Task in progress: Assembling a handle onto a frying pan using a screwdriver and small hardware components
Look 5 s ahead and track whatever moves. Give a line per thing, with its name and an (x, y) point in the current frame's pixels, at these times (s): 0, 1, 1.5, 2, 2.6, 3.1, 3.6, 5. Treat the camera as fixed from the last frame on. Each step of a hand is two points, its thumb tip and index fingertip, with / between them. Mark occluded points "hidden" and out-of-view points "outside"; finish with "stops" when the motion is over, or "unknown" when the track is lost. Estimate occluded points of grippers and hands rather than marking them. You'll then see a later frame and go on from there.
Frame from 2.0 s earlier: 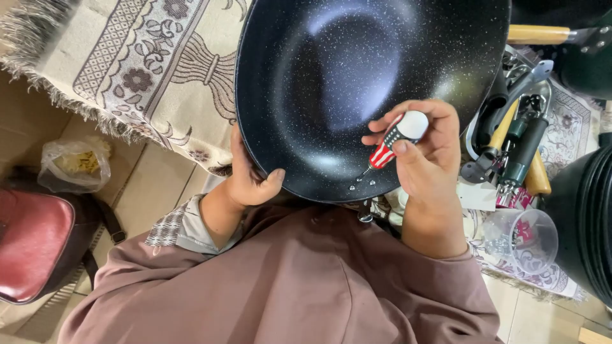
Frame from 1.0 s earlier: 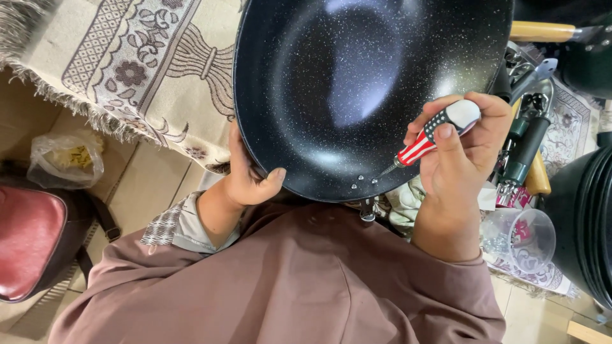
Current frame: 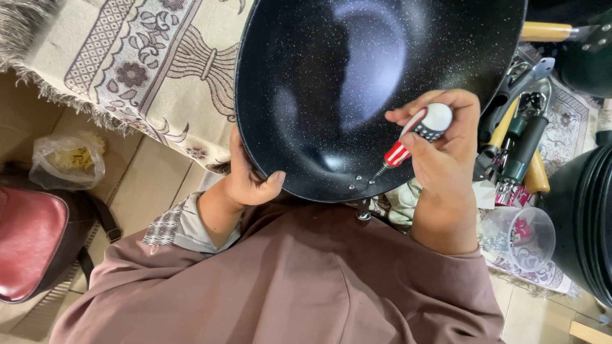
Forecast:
black speckled frying pan: (375, 81) (379, 81) (381, 80) (382, 85) (382, 82) (380, 82) (388, 85) (406, 79)
stars-and-stripes screwdriver: (411, 139) (405, 139) (406, 135) (408, 145) (430, 150) (419, 148) (417, 156) (422, 162)
left hand: (287, 173)/(251, 111) (283, 171)/(248, 111) (288, 173)/(251, 109) (283, 171)/(248, 112) (279, 168)/(252, 112) (279, 170)/(252, 115) (282, 170)/(243, 109) (292, 161)/(255, 114)
right hand: (405, 133)/(441, 100) (407, 135)/(436, 105) (435, 127)/(427, 90) (423, 143)/(443, 94) (457, 148)/(476, 108) (441, 145)/(457, 109) (455, 154)/(455, 109) (450, 160)/(452, 128)

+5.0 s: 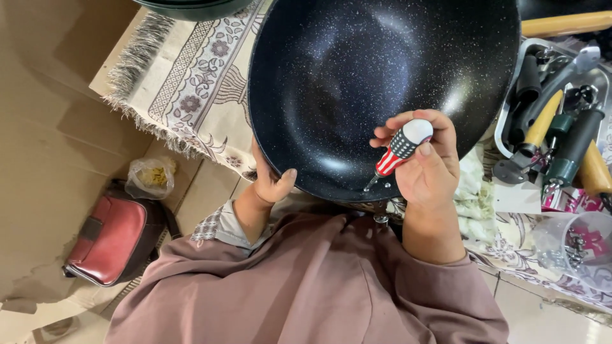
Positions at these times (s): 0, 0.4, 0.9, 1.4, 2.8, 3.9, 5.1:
black speckled frying pan: (381, 81) (382, 79) (380, 75) (382, 74) (361, 69) (354, 75) (324, 73)
stars-and-stripes screwdriver: (398, 151) (396, 152) (399, 152) (419, 154) (545, 165) (458, 156) (472, 145)
left hand: (294, 167)/(250, 129) (293, 165)/(249, 128) (292, 164)/(251, 124) (295, 158)/(253, 118) (295, 149)/(272, 105) (292, 143)/(254, 107) (303, 157)/(273, 117)
right hand: (425, 145)/(422, 115) (406, 151)/(421, 120) (388, 150)/(423, 120) (400, 143)/(433, 123) (519, 181)/(564, 191) (436, 167)/(449, 156) (441, 174)/(455, 162)

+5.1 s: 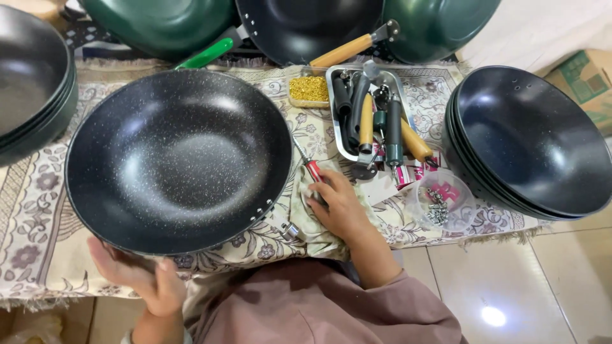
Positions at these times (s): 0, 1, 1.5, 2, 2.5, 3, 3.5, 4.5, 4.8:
black handle grip: (340, 94) (340, 94) (340, 94) (340, 94) (340, 94) (340, 94) (339, 94) (373, 172) (356, 204)
left hand: (159, 256)/(94, 239) (303, 252)/(312, 225) (304, 244)/(317, 232) (308, 253)/(318, 244) (295, 256)/(312, 226) (291, 253)/(306, 223) (293, 248)/(307, 223) (295, 256)/(301, 223) (270, 233)/(282, 207)
right hand: (310, 202)/(312, 189) (311, 195)/(312, 182) (303, 199)/(303, 186) (349, 160)/(348, 151) (325, 192)/(323, 178) (384, 123)/(387, 111) (328, 105)/(344, 87) (392, 199)/(395, 181) (378, 232)/(382, 214)

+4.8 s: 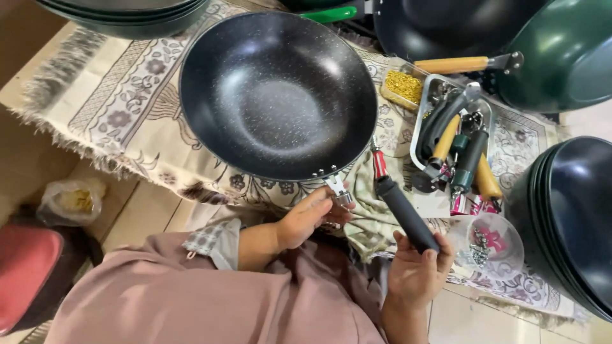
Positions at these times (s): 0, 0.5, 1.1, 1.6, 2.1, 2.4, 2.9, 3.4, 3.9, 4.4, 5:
black speckled frying pan: (277, 97) (274, 100) (270, 102) (269, 105) (268, 107) (266, 107) (268, 105) (263, 107) (262, 96) (260, 91) (254, 89)
black handle grip: (407, 215) (394, 240) (382, 229) (381, 236) (381, 241) (377, 245) (376, 244) (362, 244) (364, 238) (373, 235) (363, 237)
left hand: (329, 204)/(346, 186) (333, 205)/(345, 189) (335, 197)/(343, 190) (334, 197)/(340, 195) (334, 200)/(339, 199) (333, 200)/(340, 195) (334, 200)/(339, 199) (329, 201)/(336, 195) (350, 234)/(369, 223) (359, 225)/(376, 218) (350, 230)/(366, 217)
right hand: (430, 251)/(440, 236) (412, 259)/(415, 242) (397, 261)/(406, 247) (397, 268)/(406, 254) (397, 278)/(408, 262) (389, 288)/(403, 273) (391, 287)/(402, 269) (358, 280)/(385, 271) (364, 266)/(388, 258) (436, 273)/(451, 251) (469, 187)/(474, 173)

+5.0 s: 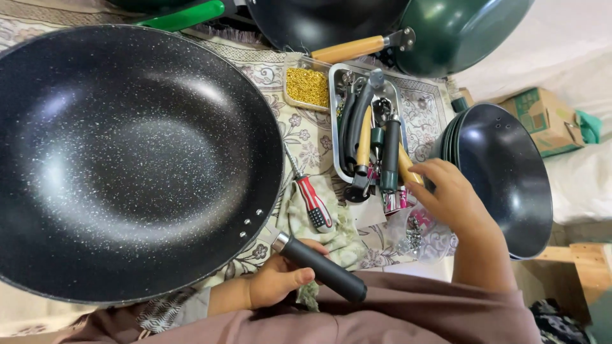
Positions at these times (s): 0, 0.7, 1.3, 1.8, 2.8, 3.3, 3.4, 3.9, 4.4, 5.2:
black speckled frying pan: (129, 164) (119, 167) (114, 174) (111, 175) (111, 174) (108, 173) (109, 173) (119, 161) (143, 169) (157, 175)
black handle grip: (323, 269) (320, 276) (318, 281) (315, 285) (314, 286) (313, 287) (313, 285) (319, 273) (331, 278) (325, 269)
green end cap with long eye bolt: (377, 137) (377, 137) (377, 137) hidden hidden (403, 127) (410, 127) (425, 192) (426, 304) (398, 343)
black handle with green tip and metal bracket: (390, 155) (390, 155) (391, 158) (371, 140) (376, 145) stops
left hand: (312, 277)/(322, 251) (308, 285)/(318, 257) (305, 291)/(316, 262) (301, 295)/(315, 267) (300, 296)/(314, 268) (299, 294)/(313, 268) (300, 294)/(313, 266) (305, 279)/(315, 255) (315, 278)/(326, 258) (310, 267)/(323, 253)
right hand: (410, 189)/(411, 173) (391, 176)/(391, 167) (386, 157)/(393, 129) (373, 138)/(380, 116) (382, 141)/(382, 134) (404, 136)/(410, 127) (411, 137)/(416, 127) (434, 207)/(420, 190) (430, 328)/(430, 297) outside/(404, 341)

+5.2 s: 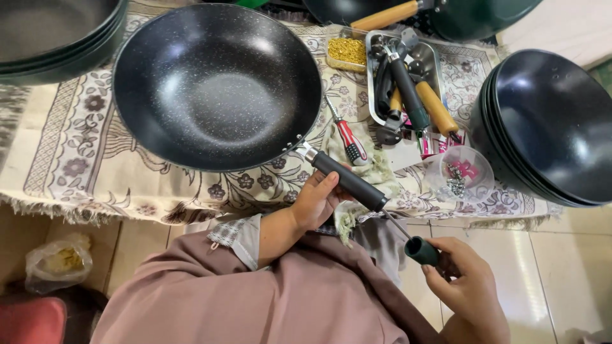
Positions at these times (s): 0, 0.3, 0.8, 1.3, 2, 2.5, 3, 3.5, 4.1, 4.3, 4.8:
black speckled frying pan: (218, 88) (217, 81) (219, 80) (221, 79) (219, 78) (206, 79) (219, 86) stops
black handle grip: (349, 181) (348, 174) (347, 174) (348, 175) (344, 173) (327, 170) (328, 174) (320, 173) stops
green end cap with long eye bolt: (421, 250) (414, 231) (416, 230) (396, 218) (383, 205) (383, 204) (386, 218) (378, 224) stops
left hand: (335, 176)/(348, 168) (335, 169)/(348, 162) (333, 167)/(346, 162) (334, 168)/(347, 162) (332, 171)/(342, 169) (365, 231)/(375, 217) (376, 220)/(393, 211) (373, 220)/(386, 215) (371, 219)/(385, 214) stops
right hand: (428, 270)/(425, 245) (420, 252)/(422, 223) (423, 252)/(425, 222) (401, 235)/(405, 206) (385, 221)/(398, 198) (380, 216)/(397, 201) (391, 231)/(404, 212) (396, 240)/(404, 236) (392, 248)/(414, 229) (390, 240)/(400, 230) (394, 246)/(413, 226)

